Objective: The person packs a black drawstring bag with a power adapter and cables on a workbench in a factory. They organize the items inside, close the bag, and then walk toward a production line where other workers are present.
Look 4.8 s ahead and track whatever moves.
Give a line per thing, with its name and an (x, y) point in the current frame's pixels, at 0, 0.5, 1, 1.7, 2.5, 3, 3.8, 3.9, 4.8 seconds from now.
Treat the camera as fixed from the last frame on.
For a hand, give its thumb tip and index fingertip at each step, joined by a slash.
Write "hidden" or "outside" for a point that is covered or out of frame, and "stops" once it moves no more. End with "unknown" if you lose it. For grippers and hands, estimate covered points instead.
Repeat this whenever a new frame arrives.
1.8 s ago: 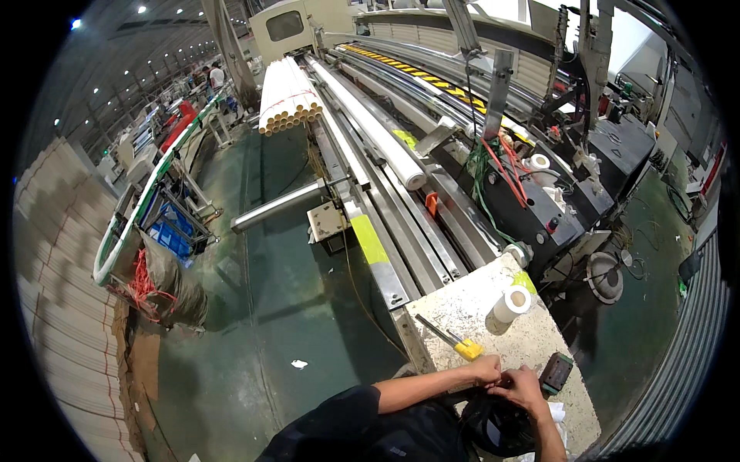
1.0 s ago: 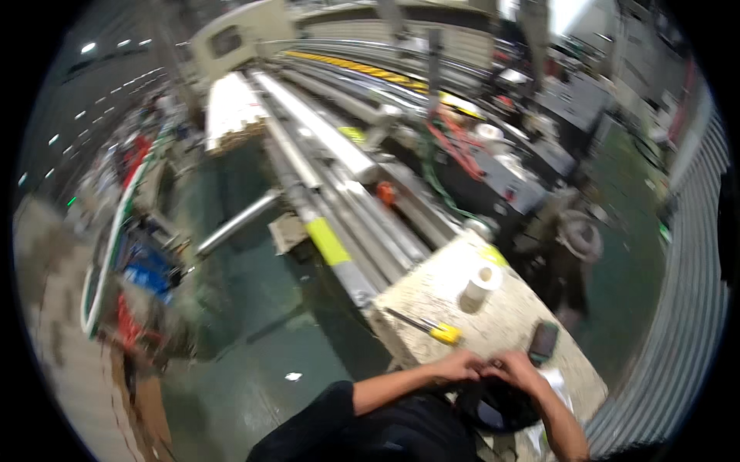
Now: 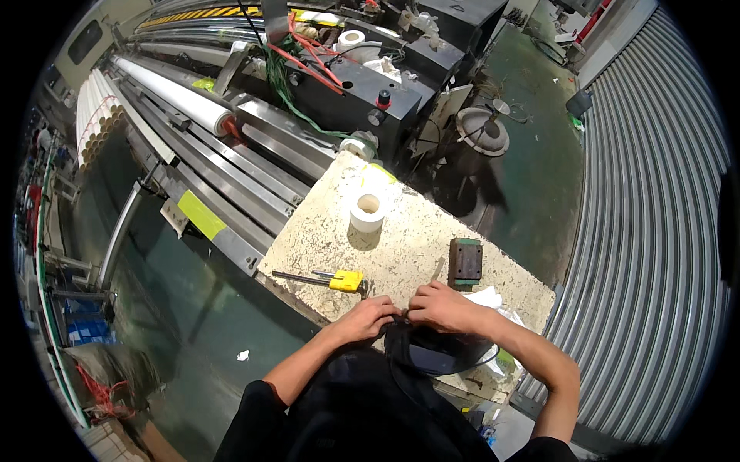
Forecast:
black mesh bag: (439, 348) (437, 347) (440, 339) (449, 334) (453, 324) (444, 324) (444, 323) (445, 325) (438, 320)
black power adapter: hidden hidden (433, 326) (436, 326) hidden hidden (436, 310) stops
left hand: (391, 320)/(400, 314) (403, 340)/(398, 332) (476, 413)/(475, 411) (430, 312)/(439, 295) (438, 311)/(442, 306) (439, 293)/(442, 286) (437, 288)/(442, 278) (440, 290)/(446, 279) (398, 315)/(397, 311)
right hand: (423, 325)/(414, 320) (424, 331)/(420, 325) (494, 371)/(481, 371) (446, 375)/(445, 364) (446, 350)/(448, 344) (434, 326)/(448, 301) (443, 325)/(454, 303) (446, 322)/(455, 304) (450, 345)/(452, 336)

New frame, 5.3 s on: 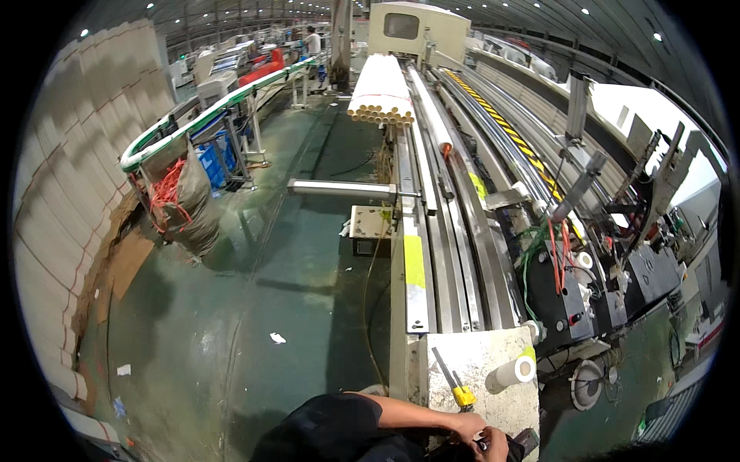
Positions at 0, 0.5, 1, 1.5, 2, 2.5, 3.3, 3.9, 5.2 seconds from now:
black mesh bag: (474, 450) (488, 447) (493, 448) (483, 453) (483, 451) (472, 450) (463, 444) (470, 449) (423, 416)
left hand: (469, 443)/(466, 435) (465, 435)/(471, 431) (454, 443)/(465, 438) (450, 448)/(458, 444) (453, 447)/(472, 438) (456, 448)/(462, 444) (431, 324)/(425, 309) (443, 407)/(452, 402) (397, 393)/(416, 381)
right hand: (475, 440)/(485, 429) (464, 441)/(470, 440) (466, 441)/(469, 441) outside (469, 457)/(470, 459) (474, 458)/(477, 461) outside outside (440, 448)/(476, 435)

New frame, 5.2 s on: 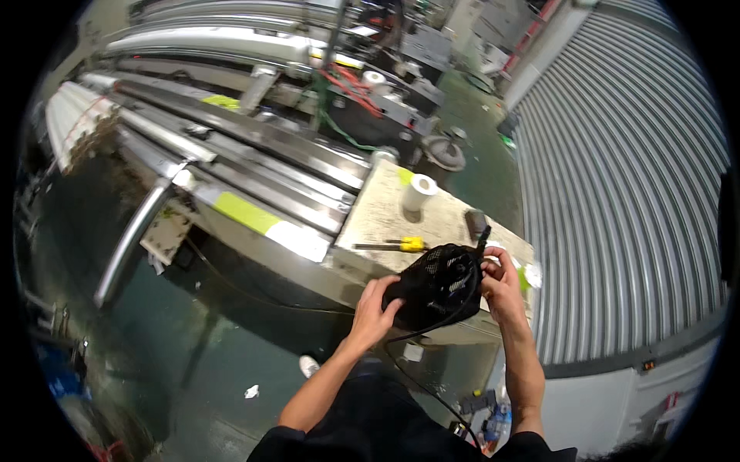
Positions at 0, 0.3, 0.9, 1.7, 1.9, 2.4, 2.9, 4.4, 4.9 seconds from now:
black mesh bag: (437, 288) (281, 327) (174, 370) (74, 313) (63, 292) (44, 246) (34, 196) hidden hidden
left hand: (400, 301)/(396, 280) (272, 354)/(255, 343) (188, 388)/(181, 386) (70, 322)/(71, 320) (60, 304)/(61, 302) (39, 257)/(41, 257) (30, 211)/(32, 210) unknown
right hand: (479, 285)/(483, 254) (303, 321)/(297, 292) (157, 365)/(149, 347) (69, 281)/(67, 288) (58, 262)/(58, 263) (44, 216)/(46, 222) (35, 172)/(37, 169) unknown

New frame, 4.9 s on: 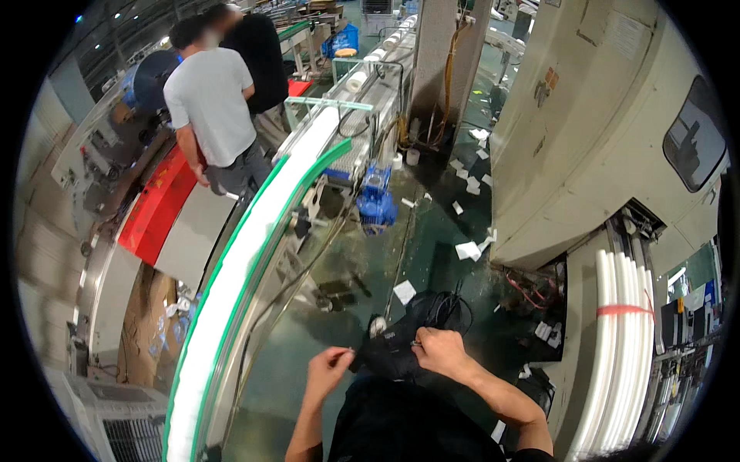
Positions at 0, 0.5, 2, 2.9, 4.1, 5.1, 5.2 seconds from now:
black mesh bag: (405, 338) (391, 203) (406, 166) stops
left hand: (353, 356)/(353, 354) (387, 220)/(386, 206) (347, 116)/(342, 110) (343, 112)/(339, 115) (397, 171)/(411, 177) (395, 162)/(417, 163) (394, 162)/(415, 164)
right hand: (416, 348)/(423, 342) (394, 213)/(399, 209) (406, 169)/(410, 173) (414, 161)/(417, 163) (413, 160)/(414, 157) (426, 154)/(423, 149) (425, 153)/(422, 148)

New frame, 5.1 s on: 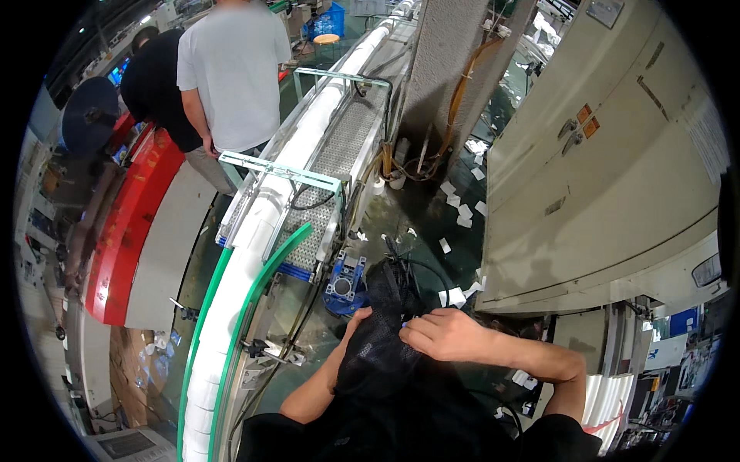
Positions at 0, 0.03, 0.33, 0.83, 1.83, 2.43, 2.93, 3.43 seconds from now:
black mesh bag: (383, 333) (380, 332) (383, 332) (379, 332) (384, 353) (375, 362) stops
left hand: (371, 311)/(401, 315) (369, 312)/(399, 316) (371, 315)/(400, 317) (373, 312)/(396, 302) (373, 329)/(405, 328) (353, 332)/(386, 341) (356, 335)/(389, 346) (354, 337)/(387, 349)
right hand: (415, 340)/(411, 335) (413, 339)/(411, 334) (417, 331)/(418, 325) (419, 324)/(421, 305) (410, 329)/(407, 307) (422, 339)/(422, 330) (427, 327)/(427, 316) (413, 338)/(424, 330)

